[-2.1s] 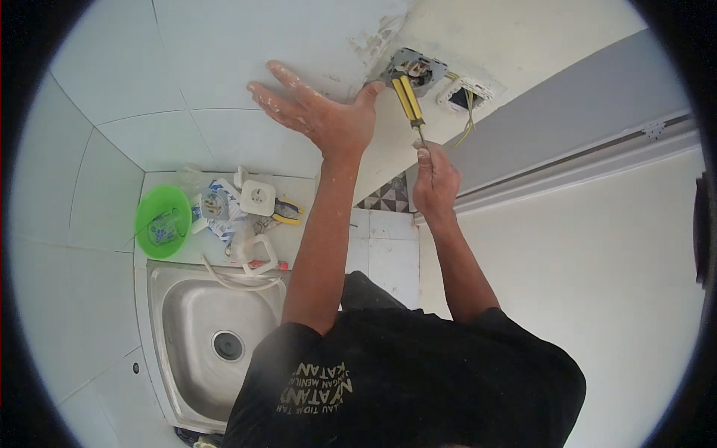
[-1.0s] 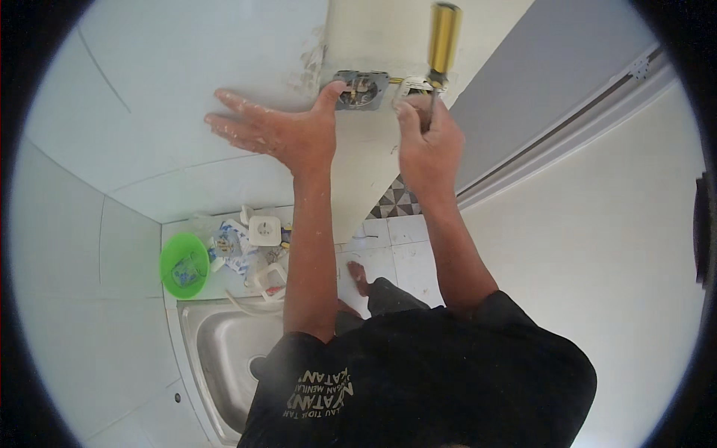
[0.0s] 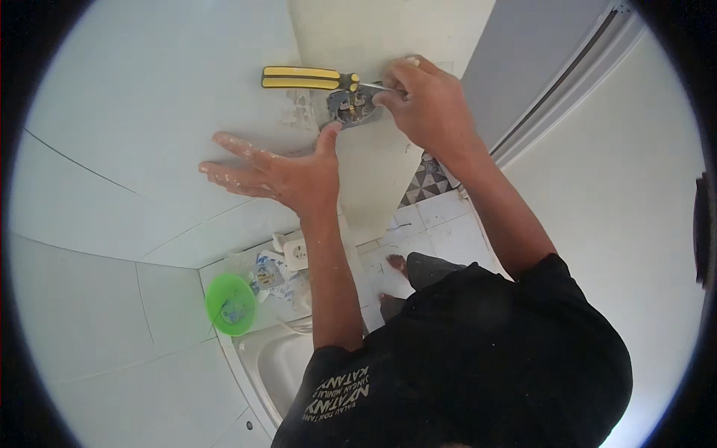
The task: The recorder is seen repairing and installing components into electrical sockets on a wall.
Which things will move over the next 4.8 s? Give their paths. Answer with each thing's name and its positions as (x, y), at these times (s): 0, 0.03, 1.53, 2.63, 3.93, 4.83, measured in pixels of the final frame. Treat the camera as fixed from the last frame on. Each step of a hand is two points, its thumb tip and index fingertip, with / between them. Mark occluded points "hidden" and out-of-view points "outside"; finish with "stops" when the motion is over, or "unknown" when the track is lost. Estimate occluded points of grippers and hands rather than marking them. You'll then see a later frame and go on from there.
yellow and black screwdriver: (343, 82) (343, 83) (344, 152) (400, 135) (381, 67) (424, 216)
white socket cover plate: (297, 254) (297, 254) (298, 255) (371, 200) (353, 113) (356, 115)
left hand: (338, 124)/(212, 146) (338, 127)/(214, 145) (290, 261)/(273, 265) (354, 221)/(348, 214) (338, 134)/(330, 129) (419, 228)/(419, 206)
right hand: (384, 98)/(393, 86) (383, 98)/(393, 86) (348, 193)/(373, 188) (392, 198)/(395, 184) (373, 107)/(391, 103) (479, 233)/(466, 198)

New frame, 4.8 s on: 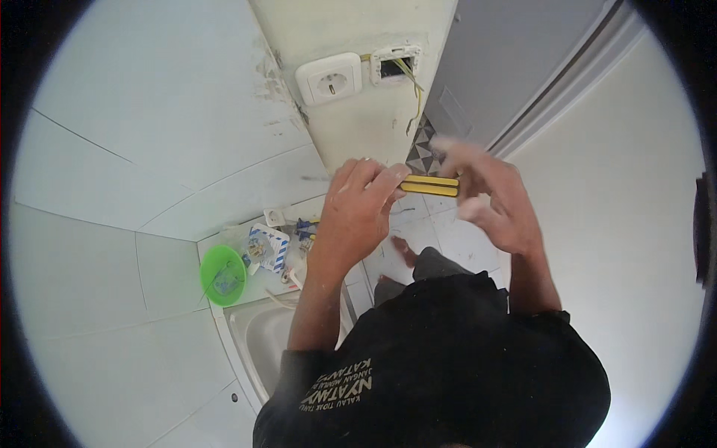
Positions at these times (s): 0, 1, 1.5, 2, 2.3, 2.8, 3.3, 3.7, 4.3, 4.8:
yellow and black screwdriver: (401, 183) (404, 184) (401, 180) (391, 174) (376, 179) (376, 179) (383, 171) (379, 182) (390, 174) (367, 176)
left hand: (398, 196)/(398, 173) (350, 99)/(356, 96) (348, 97)/(362, 87) (340, 91)/(354, 93) (329, 105)/(345, 102) (324, 111)/(343, 105) (344, 100)/(358, 97) (336, 111)/(348, 108) (348, 104)/(363, 103) (332, 101)/(347, 103)
right hand: (456, 202)/(444, 165) (409, 229)/(429, 212) (410, 224)/(430, 209) (396, 235)/(397, 187) (378, 234)/(379, 181) (375, 233)/(370, 191) (386, 220)/(382, 181) (380, 227)/(376, 182) (396, 203)/(400, 160) (371, 214)/(357, 167)

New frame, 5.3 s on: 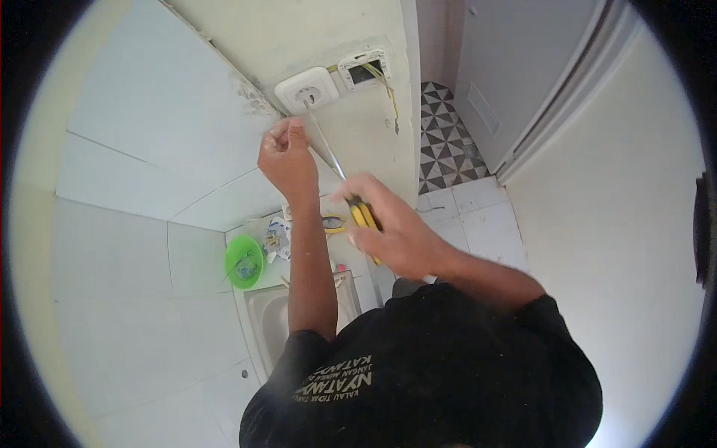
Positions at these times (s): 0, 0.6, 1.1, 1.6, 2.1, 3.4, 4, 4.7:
yellow and black screwdriver: (355, 203) (460, 215) (402, 193) (362, 184) (350, 186) (332, 186) (339, 179) (311, 205)
left hand: (303, 122)/(292, 122) (326, 97)/(292, 81) (323, 129)/(328, 120) (312, 108)/(322, 100) (311, 107)/(323, 98) (311, 105)/(321, 97) (312, 105)/(319, 99) (322, 271)/(312, 265)
right hand: (353, 222)/(337, 186) (459, 241)/(444, 210) (409, 221)/(393, 173) (362, 211)/(362, 166) (351, 217)/(357, 169) (343, 225)/(342, 168) (351, 225)/(347, 169) (324, 207)/(316, 197)

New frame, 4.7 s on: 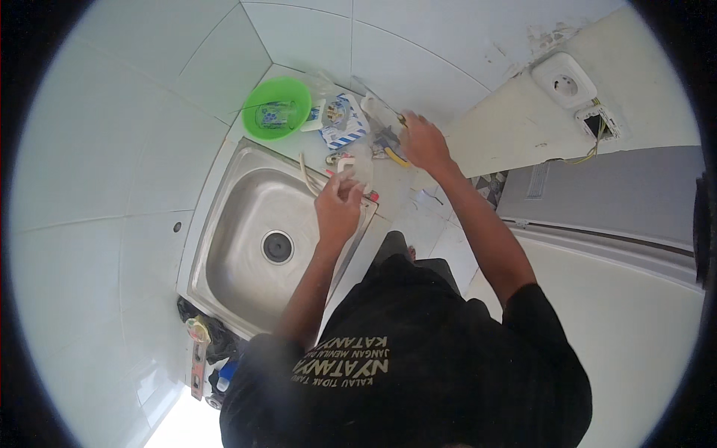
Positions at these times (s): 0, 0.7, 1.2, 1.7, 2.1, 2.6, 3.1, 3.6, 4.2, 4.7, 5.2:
yellow and black screwdriver: (400, 119) (364, 95) (372, 99) stops
white square switch frame: (353, 172) (354, 176) (355, 173) (346, 171) (335, 190) (368, 165) (361, 169) stops
clear plastic wrapper: (356, 155) (356, 155) (356, 155) (356, 155) (356, 155) (378, 130) (367, 132) (373, 133) stops
left hand: (359, 186)/(350, 171) (346, 197)/(341, 188) (352, 191)/(334, 181) (361, 178)/(327, 167) (333, 188)/(320, 178) (376, 185)/(358, 156) (372, 192)/(352, 164) (365, 228)/(355, 209) (379, 243)/(375, 223) (379, 239)/(379, 221) (366, 245)/(439, 214)
right hand: (406, 131)/(406, 116) (372, 105)/(371, 98) (423, 179)/(425, 167) (446, 230)/(446, 221) (432, 216)/(430, 207) (396, 137)/(396, 130) (383, 136)/(383, 122) (412, 224)/(409, 214) (441, 249)/(444, 244) (433, 258)/(434, 259) (431, 262)/(434, 263)

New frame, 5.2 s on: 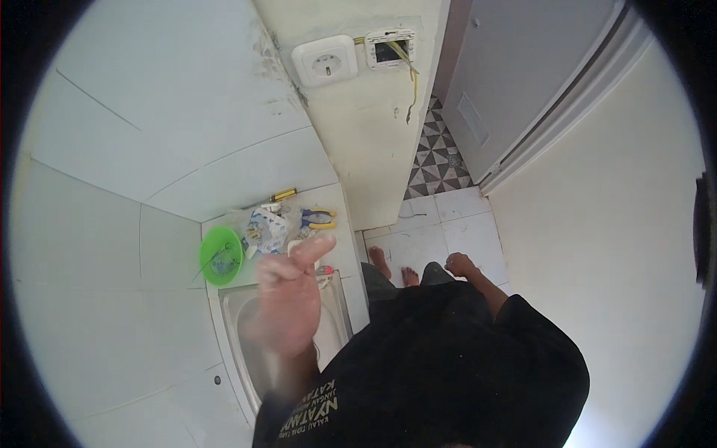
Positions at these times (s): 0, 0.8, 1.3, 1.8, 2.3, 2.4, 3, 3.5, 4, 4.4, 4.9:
blue and white blister pack: (266, 230) (266, 230) (266, 230) (266, 230) (266, 230) (262, 233) (245, 237) (237, 242) (239, 240) stops
clear plastic wrapper: (286, 223) (286, 223) (286, 223) (286, 223) (281, 222) (275, 230) (262, 227) (278, 247) (278, 247) hidden hidden
left hand: (245, 326)/(296, 267) (238, 439)/(294, 406) (178, 438)/(153, 394) (289, 280)/(277, 283) (277, 260)/(257, 254) (280, 254)/(255, 244) (262, 241)/(236, 243) (247, 247)/(232, 246) (251, 245)/(234, 245) (255, 242)/(233, 242) (260, 249)/(234, 243)
right hand: (444, 269)/(449, 267) (442, 261)/(447, 263) (444, 260)/(446, 259) (434, 253)/(436, 247) (298, 220)/(297, 215) (277, 221)/(276, 215) (258, 218)/(253, 217) (272, 231)/(276, 226) (268, 228)/(270, 218) (264, 234)/(269, 226) (259, 238)/(259, 223)

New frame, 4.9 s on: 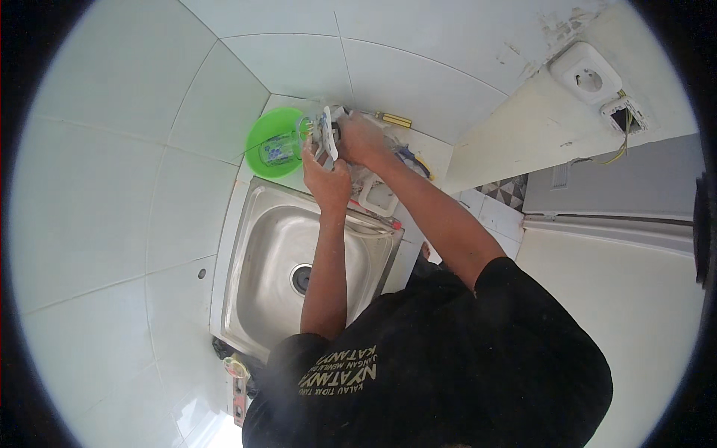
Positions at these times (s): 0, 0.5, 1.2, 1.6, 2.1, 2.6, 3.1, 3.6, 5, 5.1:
blue and white blister pack: (323, 133) (331, 136) (348, 135) stops
small white and black switch module: (337, 131) (359, 126) (459, 176) (538, 178) (560, 178) (557, 182) (539, 195) (523, 195) (525, 155) (526, 159)
yellow wire with taped end: (622, 151) (622, 151) (622, 151) (622, 151) (622, 151) (622, 151) (623, 154) (605, 150) (587, 149) (584, 147)
left hand: (337, 160)/(311, 137) (339, 163)/(314, 138) (450, 190)/(454, 147) (541, 194)/(529, 153) (566, 189)/(554, 153) (564, 193)/(553, 163) (547, 205)/(534, 176) (529, 203)/(528, 175) (514, 158)/(529, 127) (513, 162)/(530, 132)
right hand: (337, 145)/(345, 128) (362, 140)/(359, 115) (454, 200)/(481, 146) (531, 205)/(544, 167) (560, 200)/(565, 168) (556, 205)/(569, 173) (610, 164)/(620, 148) (596, 167)/(599, 154) (573, 153)/(564, 140) (570, 150)/(559, 143)

